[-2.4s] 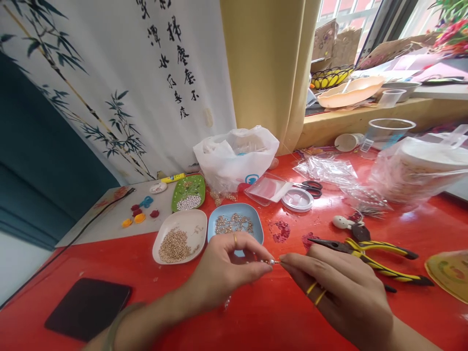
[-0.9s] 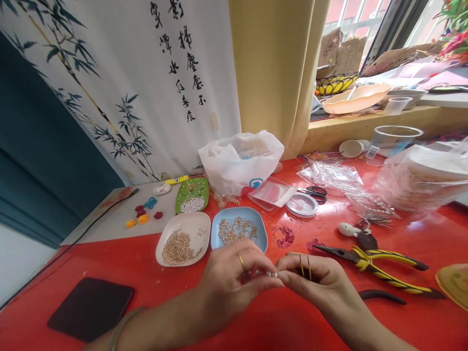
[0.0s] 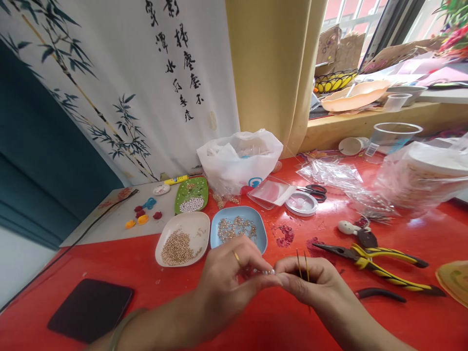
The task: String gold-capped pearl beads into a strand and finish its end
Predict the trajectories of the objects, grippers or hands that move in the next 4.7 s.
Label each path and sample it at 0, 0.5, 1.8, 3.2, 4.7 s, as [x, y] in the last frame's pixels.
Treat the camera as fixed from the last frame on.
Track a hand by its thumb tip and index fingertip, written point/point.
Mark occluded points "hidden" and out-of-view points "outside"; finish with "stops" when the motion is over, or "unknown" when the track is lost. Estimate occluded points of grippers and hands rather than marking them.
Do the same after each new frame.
pearl bead strand: [262, 272] [267, 274] [273, 265] [271, 266] [249, 289]
yellow tweezers: [303, 272] [300, 264] [307, 261] [307, 265] [294, 269]
left hand: [281, 281]/[269, 276] [285, 281]/[274, 276] [266, 266]/[273, 267] [261, 263]/[274, 268] [253, 254]/[262, 265]
right hand: [273, 275]/[272, 286] [274, 267]/[275, 282] [278, 263]/[279, 275] [279, 260]/[277, 271] [280, 264]/[289, 282]

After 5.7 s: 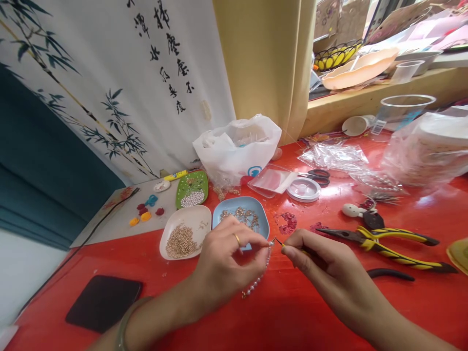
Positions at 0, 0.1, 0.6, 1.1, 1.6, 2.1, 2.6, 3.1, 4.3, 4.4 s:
pearl bead strand: [260, 278] [259, 277] [263, 276] [254, 283] [252, 295] [252, 293] [256, 290] [258, 283] [271, 281] [271, 282]
yellow tweezers: [298, 253] [302, 253] [300, 253] [293, 252] [292, 255] [293, 255] [294, 251] [301, 243] [299, 252] [300, 254]
left hand: [262, 245]/[269, 246] [263, 246]/[270, 248] [257, 246]/[263, 251] [254, 244]/[259, 251] [254, 248]/[260, 259] [255, 244]/[261, 254] [254, 244]/[260, 257] [254, 246]/[260, 254] [264, 247]/[272, 247] [262, 245]/[271, 249]
right hand: [284, 247]/[295, 267] [284, 246]/[294, 266] [284, 246]/[289, 263] [284, 249]/[286, 259] [282, 250]/[292, 268] [277, 249]/[290, 269] [279, 247]/[290, 267] [289, 240]/[300, 259] [282, 246]/[292, 266] [281, 245]/[291, 265]

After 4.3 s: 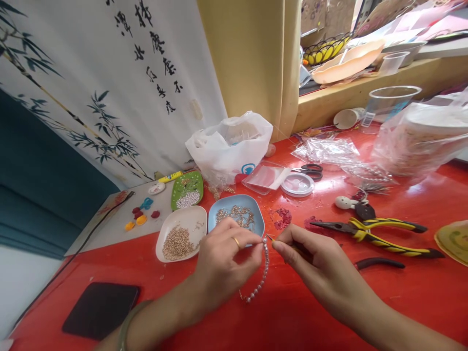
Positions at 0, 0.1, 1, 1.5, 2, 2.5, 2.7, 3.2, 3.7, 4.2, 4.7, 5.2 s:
pearl bead strand: [264, 277] [264, 278] [260, 287] [260, 277] [259, 281] [260, 282] [261, 284] [266, 285] [264, 287] [268, 289] [251, 285] [251, 285]
left hand: [257, 244]/[265, 243] [255, 242]/[264, 245] [251, 243]/[260, 249] [261, 241]/[259, 236] [264, 242]/[263, 241] [262, 239]/[263, 243] [261, 239]/[263, 244] [261, 241]/[262, 244] [256, 243]/[258, 245] [257, 245]/[257, 248] [254, 241]/[254, 243] [263, 236]/[258, 235]

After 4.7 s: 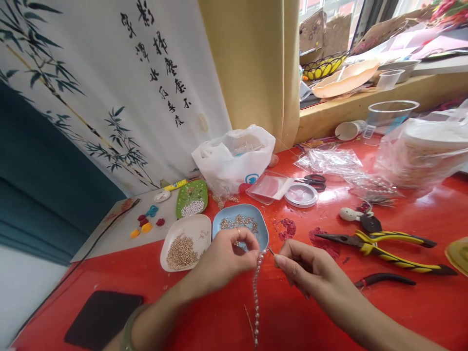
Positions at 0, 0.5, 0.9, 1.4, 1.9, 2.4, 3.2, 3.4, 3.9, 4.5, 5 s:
pearl bead strand: [256, 297] [256, 298] [261, 301] [261, 302] [264, 297] [260, 293] [262, 294] [259, 296] [263, 299] [273, 299] [280, 298]
yellow tweezers: [290, 263] [294, 259] [292, 250] [291, 249] [292, 236] [281, 243] [285, 251] [283, 253] [280, 255] [282, 257] [285, 254]
left hand: [258, 252]/[259, 254] [267, 248]/[262, 246] [269, 253]/[262, 253] [273, 256]/[270, 240] [264, 243]/[272, 237] [270, 256]/[271, 241] [266, 244]/[268, 241] [265, 242]/[266, 245] [268, 246]/[268, 248] [268, 247]/[269, 246] [273, 251]/[281, 255]
right hand: [273, 253]/[291, 276] [277, 252]/[288, 270] [274, 253]/[282, 262] [275, 251]/[282, 262] [289, 237]/[283, 238] [287, 245]/[280, 244] [285, 253]/[279, 250] [284, 255]/[279, 251] [284, 256]/[278, 255] [289, 256]/[287, 266] [292, 254]/[289, 261]

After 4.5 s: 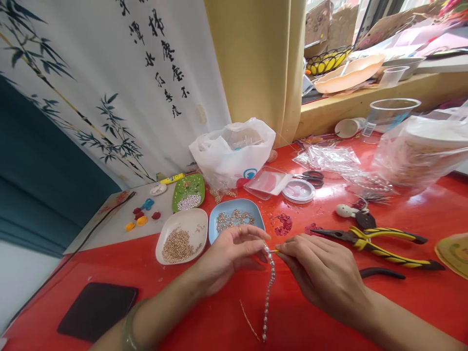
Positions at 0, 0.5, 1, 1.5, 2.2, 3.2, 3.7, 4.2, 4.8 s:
pearl bead strand: [268, 292] [276, 291] [271, 292] [260, 297] [265, 298] [251, 290] stops
yellow tweezers: [279, 252] [281, 248] [281, 254] [281, 261] [283, 259] [290, 247] [288, 250] [289, 247] [294, 236]
left hand: [265, 242]/[266, 240] [270, 246]/[277, 249] [270, 246]/[279, 247] [272, 250]/[277, 258] [276, 263]/[280, 254] [267, 245]/[273, 247] [269, 247]/[272, 248] [267, 244]/[272, 245] [264, 238]/[268, 239]
right hand: [285, 250]/[283, 260] [288, 248]/[286, 255] [288, 251]/[289, 266] [283, 258]/[288, 273] [286, 256]/[290, 270] [284, 246]/[283, 252] [276, 245]/[285, 262] [277, 241]/[284, 258] [287, 232]/[285, 236]

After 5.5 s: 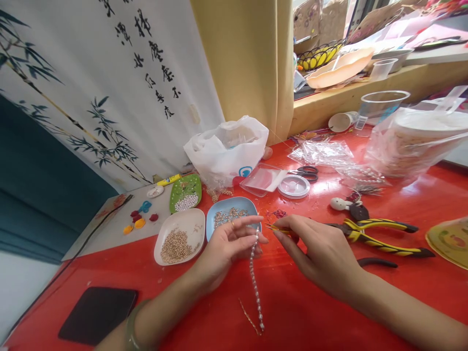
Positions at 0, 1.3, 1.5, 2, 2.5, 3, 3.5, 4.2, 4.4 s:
pearl bead strand: [254, 282] [245, 280] [245, 280] [243, 278] [243, 278] [243, 279] [251, 287] [253, 284] [261, 282]
yellow tweezers: [281, 230] [271, 234] [271, 234] [271, 235] [271, 235] [271, 236] [272, 240] [272, 245] [276, 246]
left hand: [259, 235]/[262, 220] [255, 234]/[261, 227] [255, 233]/[262, 227] [257, 234]/[262, 227] [257, 235]/[261, 226] [260, 237]/[262, 227] [258, 233]/[263, 231] [259, 239]/[263, 224] [254, 234]/[258, 222]
right hand: [281, 229]/[278, 230] [278, 237]/[275, 235] [277, 238]/[274, 235] [276, 237]/[275, 235] [280, 235]/[275, 231] [281, 237]/[276, 238] [278, 238]/[280, 247] [278, 243]/[280, 254] [274, 242]/[278, 253]

